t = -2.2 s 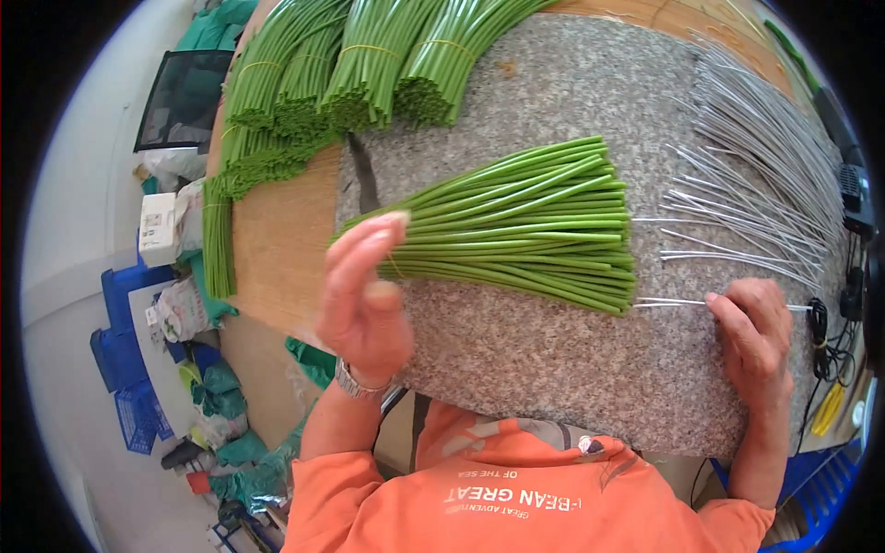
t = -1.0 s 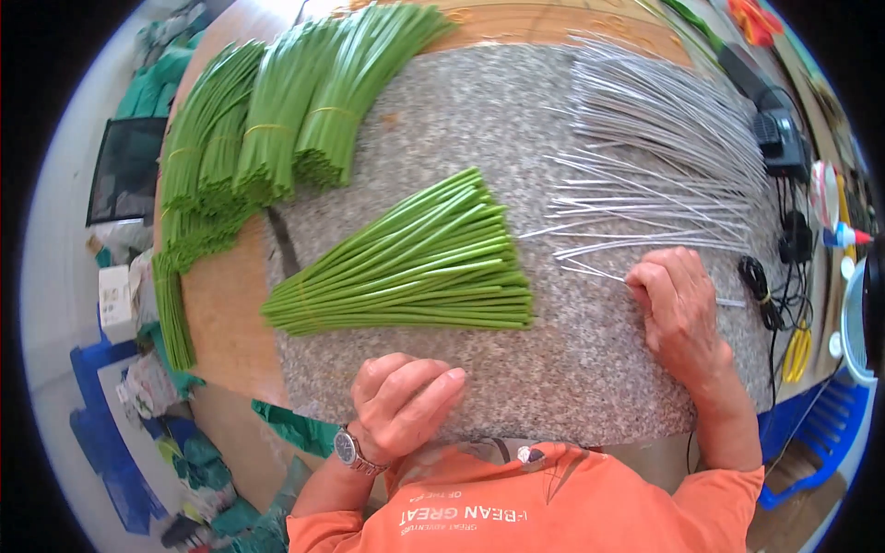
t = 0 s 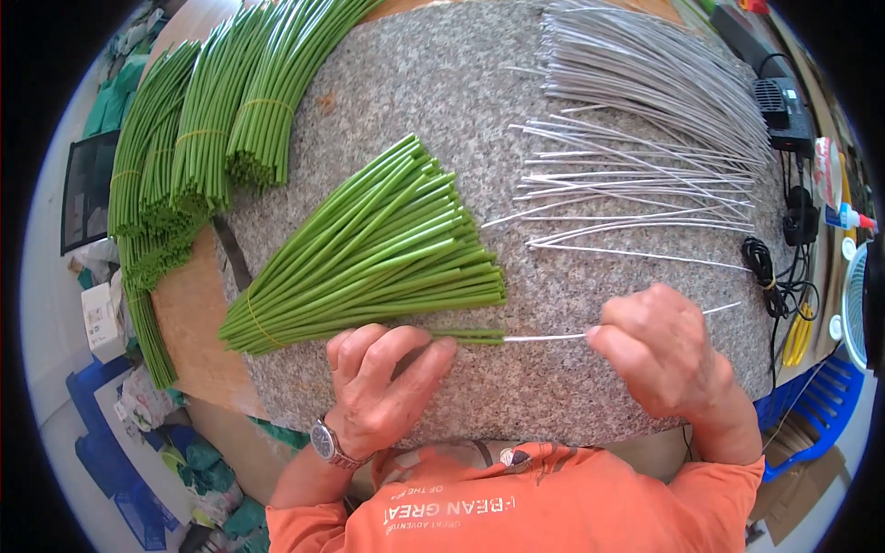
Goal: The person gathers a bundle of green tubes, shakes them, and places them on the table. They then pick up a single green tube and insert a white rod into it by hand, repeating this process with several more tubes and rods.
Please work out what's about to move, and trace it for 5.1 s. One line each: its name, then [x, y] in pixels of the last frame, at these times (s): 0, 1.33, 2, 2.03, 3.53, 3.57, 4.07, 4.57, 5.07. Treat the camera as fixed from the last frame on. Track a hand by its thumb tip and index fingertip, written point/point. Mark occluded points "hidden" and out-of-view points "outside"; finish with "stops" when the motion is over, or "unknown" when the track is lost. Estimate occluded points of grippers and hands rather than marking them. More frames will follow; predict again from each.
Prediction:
thin white rod: [608, 332] [604, 366] [612, 359] [612, 359] [612, 359] [612, 359] [612, 359] [612, 359] [599, 366]
thin white rod: [643, 254] [643, 254] [620, 319] [619, 321] [624, 328] [624, 329] [619, 330] [611, 338] [595, 347]
left hand: [429, 368]/[444, 346] [431, 383]/[440, 365] [432, 357]/[435, 340] [431, 357]/[435, 340] [429, 355]/[433, 337] [429, 355]/[433, 337] [429, 356]/[433, 338] [432, 358]/[438, 342] [454, 382]/[452, 350]
right hand: [602, 350]/[598, 334] [577, 370]/[570, 349] [621, 312]/[631, 306] [618, 321]/[627, 315] [614, 351]/[606, 334] [614, 351]/[605, 332] [611, 357]/[597, 332] [554, 368]/[552, 350] [548, 406]/[556, 347]

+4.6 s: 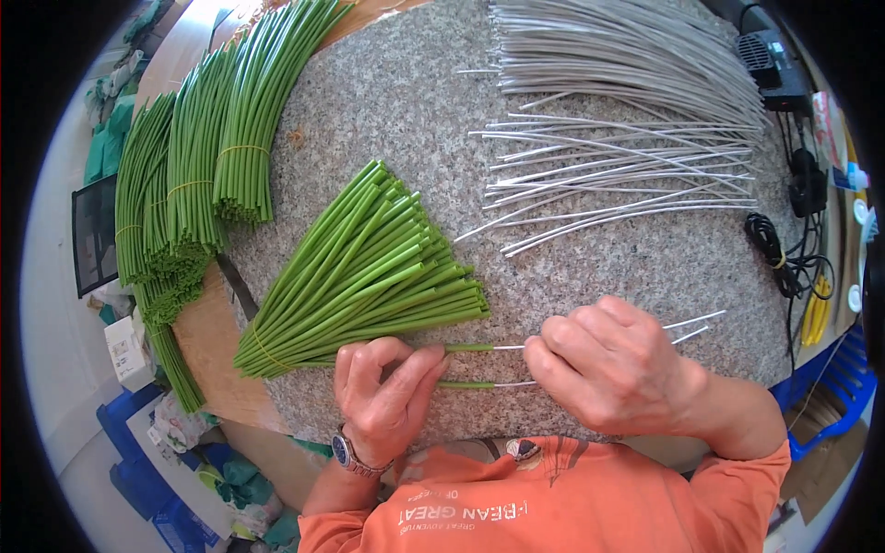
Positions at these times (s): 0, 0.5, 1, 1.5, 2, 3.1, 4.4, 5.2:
fanned bundle of green tubes: [362, 283] [362, 283] [362, 283] [366, 279] [345, 252] [353, 252] stops
thin white rod: [602, 371] [600, 366] [583, 361] [579, 383] stops
thin white rod: [608, 336] [594, 346] [581, 358] [569, 380] stops
thin white rod: hidden hidden hidden [622, 223] [613, 226] [617, 270] [576, 344] [576, 344]
thin white rod: hidden hidden hidden hidden [618, 226] [621, 230] [625, 231] [612, 277]
left hand: [435, 366]/[436, 351] [459, 387]/[451, 358] [454, 403]/[457, 378] [430, 362]/[432, 330] [433, 355]/[425, 312] [451, 362]/[434, 307] [454, 356]/[441, 307] [455, 363]/[433, 312]
right hand: [552, 369]/[548, 352] [550, 407]/[553, 348] [536, 390]/[534, 375] [611, 229]/[618, 225] [608, 239]/[620, 237] [610, 302]/[588, 270] [615, 252]/[613, 236] [610, 304]/[593, 274]

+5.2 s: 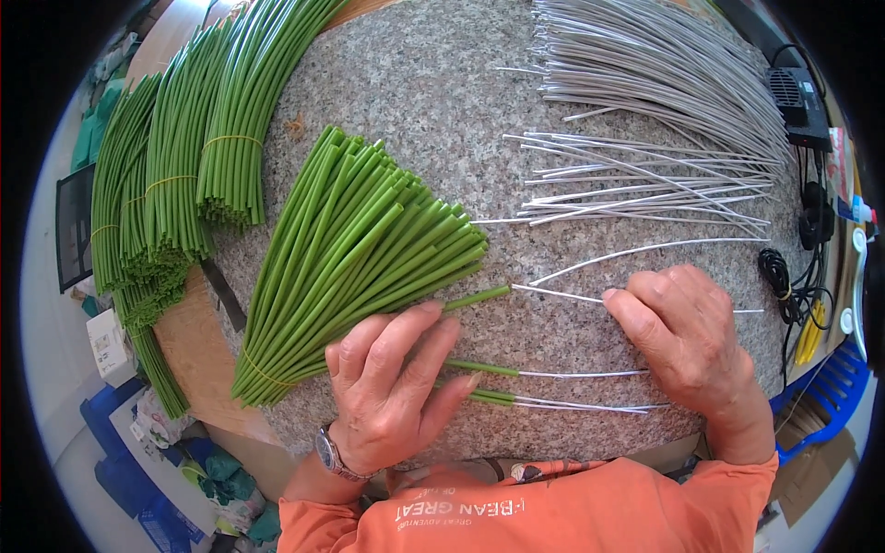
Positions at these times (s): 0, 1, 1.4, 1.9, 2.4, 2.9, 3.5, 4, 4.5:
thin white rod: [636, 306] [630, 339] [601, 366] stops
thin white rod: [643, 247] [643, 247] [647, 253] [628, 288] [627, 284] [605, 332] [598, 356] stops
thin white rod: hidden hidden hidden hidden hidden hidden [658, 197] [620, 247] [631, 259]
left hand: [462, 382]/[442, 329] [467, 394]/[463, 353] [444, 372]/[435, 324] [444, 371]/[436, 321] unknown
right hand: [626, 328]/[615, 299] [550, 372]/[546, 354] [622, 262]/[633, 252] [599, 301]/[598, 290] [589, 301]/[582, 285] [513, 379]/[498, 361] [640, 180]/[657, 172] [632, 260]/[630, 247] [641, 275]/[605, 244]

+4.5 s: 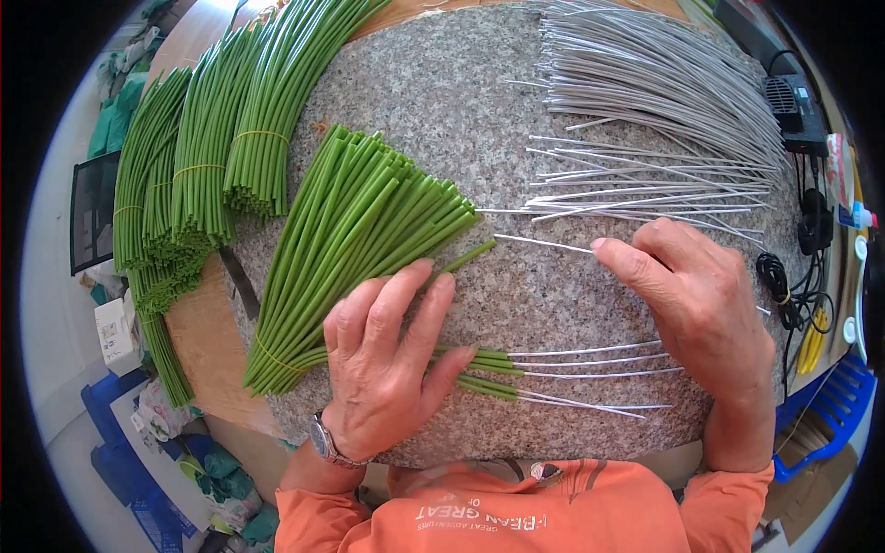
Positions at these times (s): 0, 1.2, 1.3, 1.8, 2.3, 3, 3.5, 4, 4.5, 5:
thin white rod: [629, 260] [639, 267] [640, 274] [602, 346] stops
thin white rod: hidden hidden hidden [640, 211] [631, 240] [635, 268] [602, 337] stops
thin white rod: hidden hidden hidden hidden hidden hidden hidden [640, 207] [637, 265] [638, 269]
left hand: [459, 350]/[441, 282] [460, 362]/[446, 304] [465, 373]/[458, 316] [450, 352]/[435, 296] [457, 359]/[442, 298] [457, 364]/[443, 301] [461, 384]/[463, 346] [442, 353]/[430, 294] [452, 361]/[436, 299] [453, 362]/[435, 300]
right hand: [640, 278]/[604, 246] [634, 291]/[612, 266] [616, 299]/[597, 278] [636, 222]/[639, 201] [636, 252]/[641, 242] [615, 291]/[610, 270] [586, 328]/[575, 301] [642, 215]/[647, 204] [632, 276]/[625, 266] [632, 279]/[627, 270]

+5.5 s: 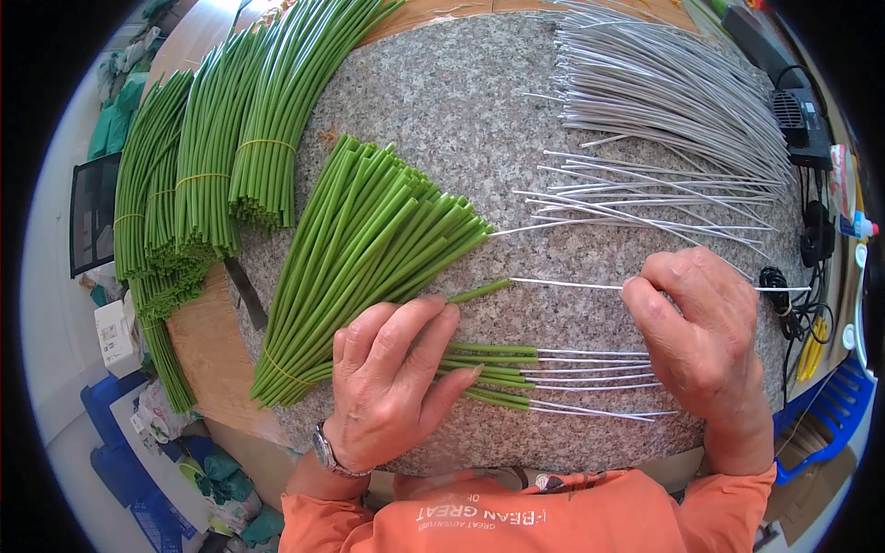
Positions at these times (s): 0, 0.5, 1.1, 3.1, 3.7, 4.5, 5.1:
thin white rod: [657, 288] [654, 286] [599, 337] stops
thin white rod: hidden hidden hidden [629, 259] [629, 261] [630, 289] [630, 291]
thin white rod: hidden hidden hidden [621, 262] [622, 264] [615, 293] [616, 296]
left hand: [461, 374]/[446, 313] [463, 374]/[449, 312] [461, 387]/[465, 340] [467, 375]/[448, 314] [466, 376]/[448, 313] [469, 384]/[452, 320] [463, 389]/[456, 328]
right hand: [643, 307]/[640, 294] [638, 312]/[635, 288] [626, 260]/[630, 238] [632, 268]/[639, 265] [633, 269]/[639, 265] [629, 298]/[635, 293] [626, 299]/[633, 292]

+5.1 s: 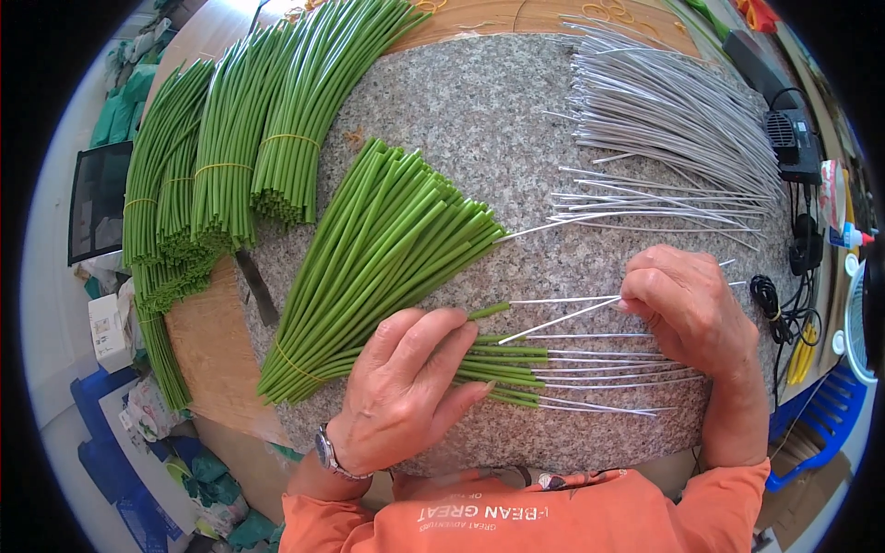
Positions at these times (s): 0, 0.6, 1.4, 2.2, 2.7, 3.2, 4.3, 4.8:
thin white rod: [629, 297] [628, 300] [610, 320] [614, 328] stops
thin white rod: [618, 300] [614, 304] [549, 300] [612, 223] [638, 246] [644, 265] hidden hidden
thin white rod: hidden hidden hidden [618, 150] [618, 150] [618, 150] [618, 150] [610, 167]
left hand: [471, 389]/[467, 328] [472, 388]/[466, 327] [485, 395]/[481, 332] [485, 378]/[482, 315] [487, 363]/[469, 291] [493, 367]/[478, 291] [487, 396]/[490, 335] [488, 392]/[484, 321]
right hand: [626, 303]/[634, 296] [624, 308]/[630, 303] [554, 315]/[557, 308] [612, 221]/[630, 215] [639, 252]/[634, 240] [652, 275]/[642, 262] [578, 234]/[577, 216] [598, 177]/[600, 157]

